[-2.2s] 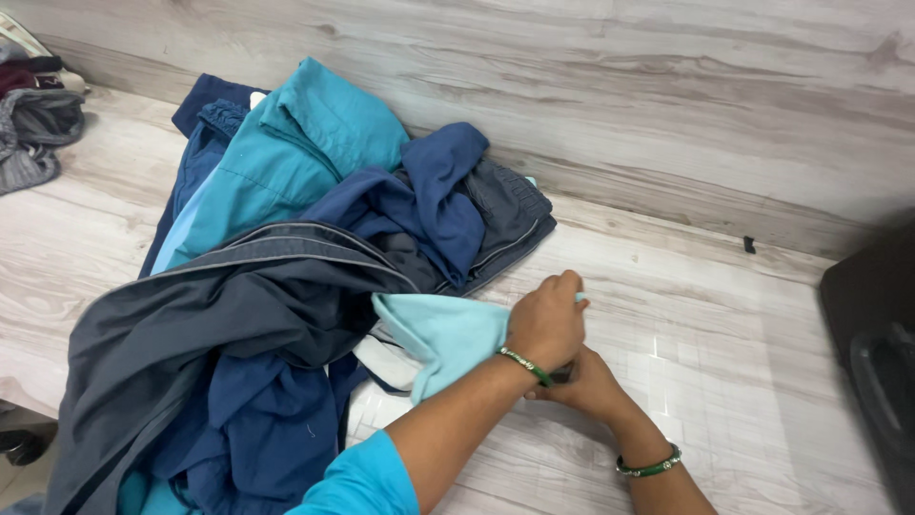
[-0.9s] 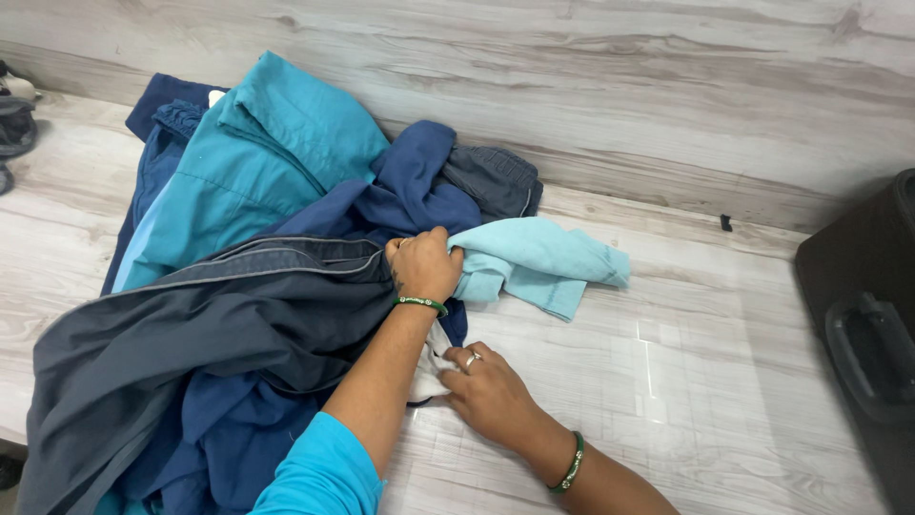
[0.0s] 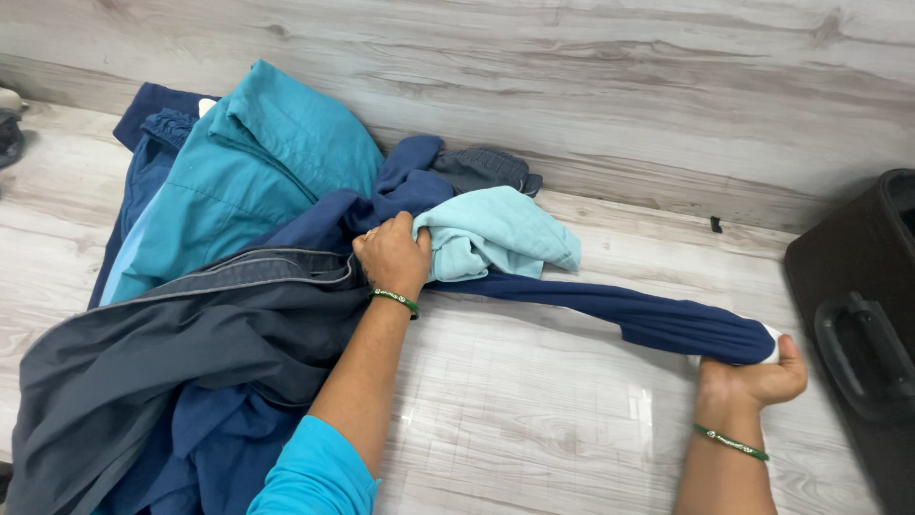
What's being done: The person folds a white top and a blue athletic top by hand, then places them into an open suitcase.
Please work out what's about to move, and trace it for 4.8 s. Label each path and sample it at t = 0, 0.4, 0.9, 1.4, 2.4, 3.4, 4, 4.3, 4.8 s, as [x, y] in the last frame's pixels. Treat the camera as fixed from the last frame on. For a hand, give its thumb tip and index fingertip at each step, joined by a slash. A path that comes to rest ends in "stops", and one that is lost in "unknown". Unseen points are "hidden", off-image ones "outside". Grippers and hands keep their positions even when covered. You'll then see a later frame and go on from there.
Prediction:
light mint-green garment: [493, 233] [515, 247] [496, 239] [455, 234] [450, 243] stops
navy athletic top with white trim: [629, 310] [593, 310] [616, 310] [673, 339] [585, 322] [591, 368] [594, 364] [595, 365] [607, 399]
left hand: [423, 229]/[410, 232] [470, 249]/[478, 215] [484, 261]/[483, 255] [477, 261]/[471, 233] [512, 330]/[519, 313] [561, 349]/[544, 329] [540, 362]/[510, 307] [533, 336]/[528, 323] [549, 460]/[552, 443]
right hand: [782, 345]/[759, 318] [586, 311]/[598, 293] [630, 313]/[635, 303] [650, 306]/[664, 311] [656, 322]/[648, 289] [659, 366]/[668, 355] [719, 396]/[762, 374] [695, 410]/[700, 389] [728, 414]/[726, 415]

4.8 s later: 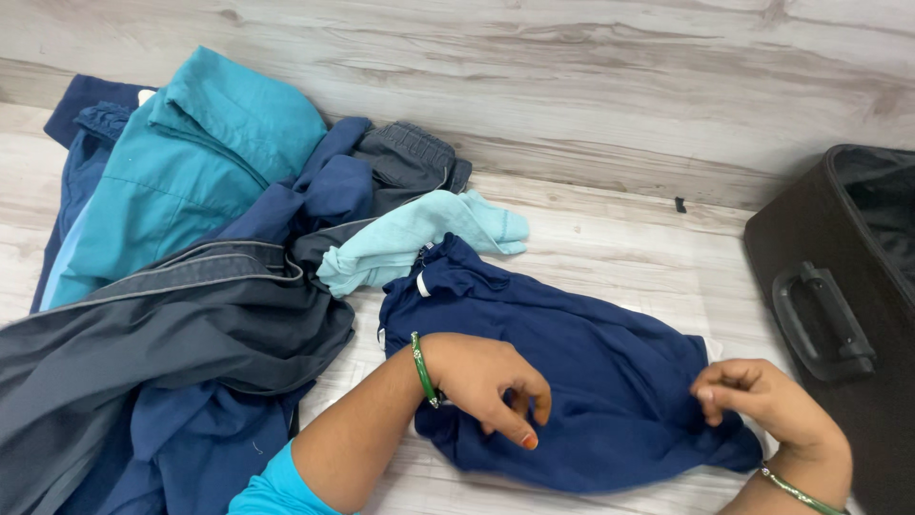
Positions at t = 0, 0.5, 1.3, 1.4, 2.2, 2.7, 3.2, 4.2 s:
navy athletic top with white trim: [579, 379] [567, 350] [568, 349] [568, 348] [568, 398] [568, 384] [567, 372] [573, 342]
left hand: [524, 443]/[527, 426] [502, 357]/[476, 288] [470, 380]/[481, 365] [466, 379]/[473, 364] [509, 395]/[470, 370] [475, 363]/[459, 289] [493, 329]/[485, 289] [499, 346]/[491, 285]
right hand: [692, 385]/[691, 387] [623, 325]/[657, 289] [729, 420]/[733, 401] [746, 416]/[744, 404] [685, 384]/[683, 386] [708, 354]/[712, 329] [677, 340]/[685, 308] [695, 416]/[700, 364]

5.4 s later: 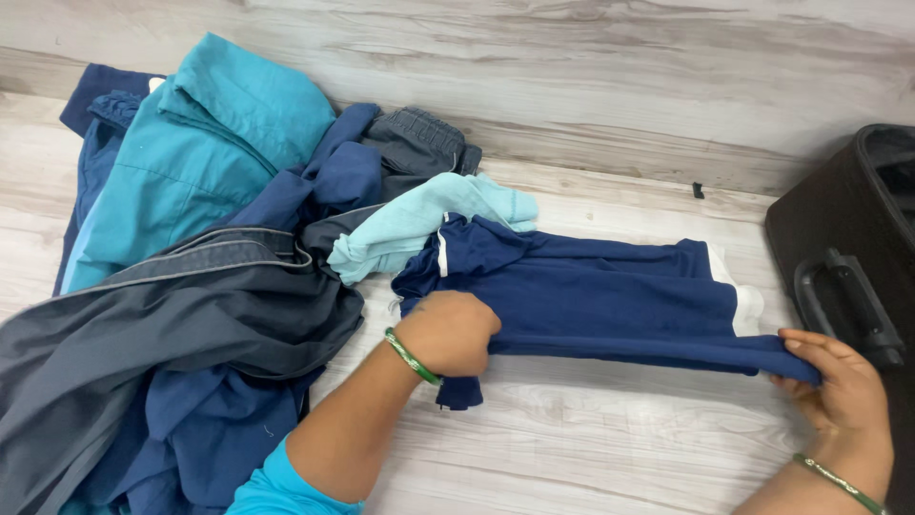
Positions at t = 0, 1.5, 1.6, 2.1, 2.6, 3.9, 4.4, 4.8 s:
navy athletic top with white trim: [589, 298] [593, 307] [592, 308] [614, 310] [611, 314] [607, 329] [603, 330] [598, 331]
left hand: [472, 356]/[475, 348] [464, 243]/[464, 232] [469, 246]/[463, 236] [494, 371]/[493, 328] [419, 333]/[416, 302] [470, 350]/[462, 343] [468, 321]/[462, 331] [451, 268]/[438, 298]
right hand: [794, 343]/[785, 335] [657, 307]/[672, 291] [596, 329]/[619, 283] [625, 322]/[642, 283] [602, 330]/[601, 310] [500, 320]/[518, 288] [497, 314]/[518, 293] [517, 355]/[510, 361]

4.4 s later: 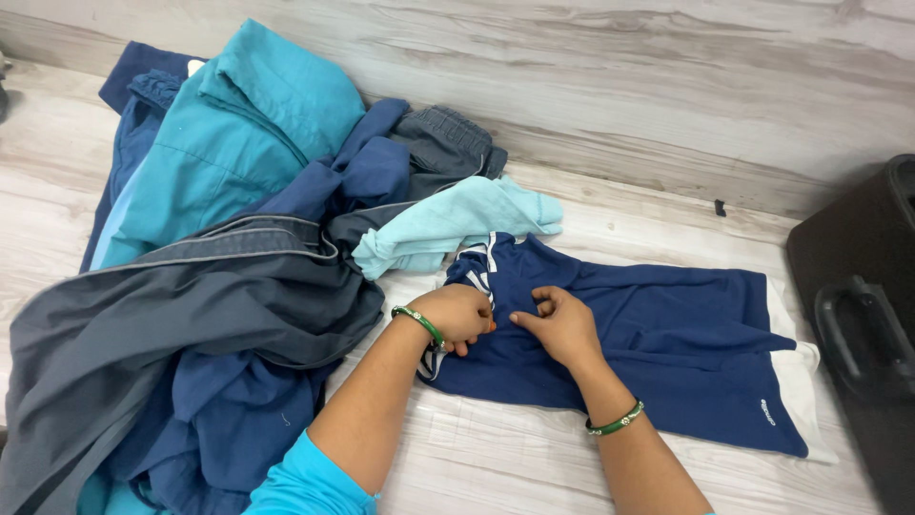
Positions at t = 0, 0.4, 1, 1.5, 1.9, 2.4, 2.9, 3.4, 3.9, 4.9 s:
navy athletic top with white trim: [623, 343] [620, 343] [617, 344] [613, 342] [612, 346] [607, 348] [594, 356] [594, 378] [596, 375] [599, 364]
left hand: [489, 324]/[481, 333] [476, 271]/[459, 299] [503, 297]/[488, 319] [483, 314]/[483, 316] [452, 305]/[471, 291] [493, 346]/[481, 333] [493, 308]/[484, 269] [497, 281]/[490, 258] [480, 250]/[484, 241] [515, 319]/[492, 278]
right hand: [517, 320]/[538, 299] [535, 362]/[528, 367] [547, 350]/[534, 351] [513, 362]/[502, 354] [544, 342]/[533, 339] [526, 374]/[506, 362] [655, 324]/[648, 315] [698, 324]/[693, 294] [695, 335]/[698, 317] [729, 302]/[738, 293]

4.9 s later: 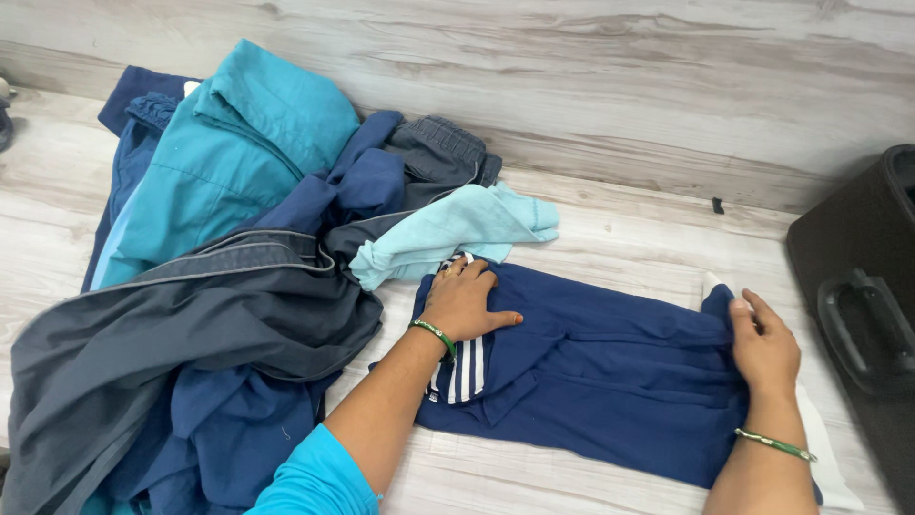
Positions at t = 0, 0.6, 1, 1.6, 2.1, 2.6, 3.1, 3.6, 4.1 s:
left hand: [517, 325]/[493, 283] [500, 339]/[487, 274] [502, 323]/[490, 275] [518, 311]/[515, 300] [529, 298]/[506, 310] [518, 306]/[508, 294] [509, 384]/[496, 334] [496, 327]/[509, 308] [505, 322]/[516, 282]
right hand: [736, 303]/[745, 294] [826, 357]/[859, 346] [847, 383]/[855, 349] [733, 375]/[732, 344] [765, 356]/[761, 354] [737, 343]/[749, 324] [541, 340]/[551, 302] [549, 367]/[531, 353] [556, 348]/[552, 309]

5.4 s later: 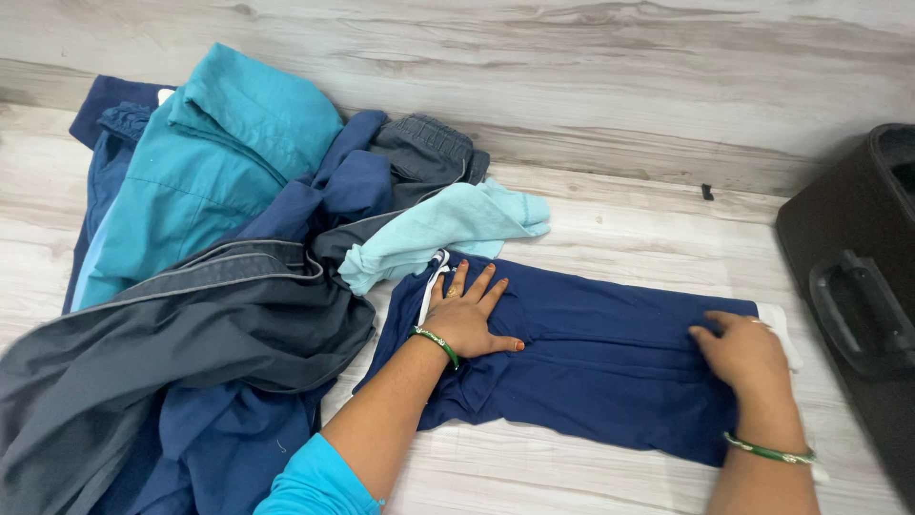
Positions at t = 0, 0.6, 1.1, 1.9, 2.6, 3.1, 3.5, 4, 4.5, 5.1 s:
navy athletic top with white trim: [589, 358] [590, 359] [614, 367] [625, 366] [622, 371] [607, 377] [609, 372] [603, 363] stops
left hand: [524, 350]/[505, 281] [547, 348]/[543, 313] [516, 328]/[524, 289] [467, 274]/[474, 271] [502, 342]/[502, 323] [465, 332]/[470, 319] [527, 316]/[516, 279] [528, 330]/[501, 269] [531, 332]/[503, 268] [569, 390]/[553, 321]
right hand: [695, 330]/[713, 314] [766, 358]/[779, 355] [778, 386]/[793, 365] [745, 369]/[740, 334] [758, 387]/[774, 344] [767, 396]/[800, 358] [759, 342]/[772, 327] [773, 340]/[801, 348] [740, 354]/[759, 339] [770, 365]/[799, 375]

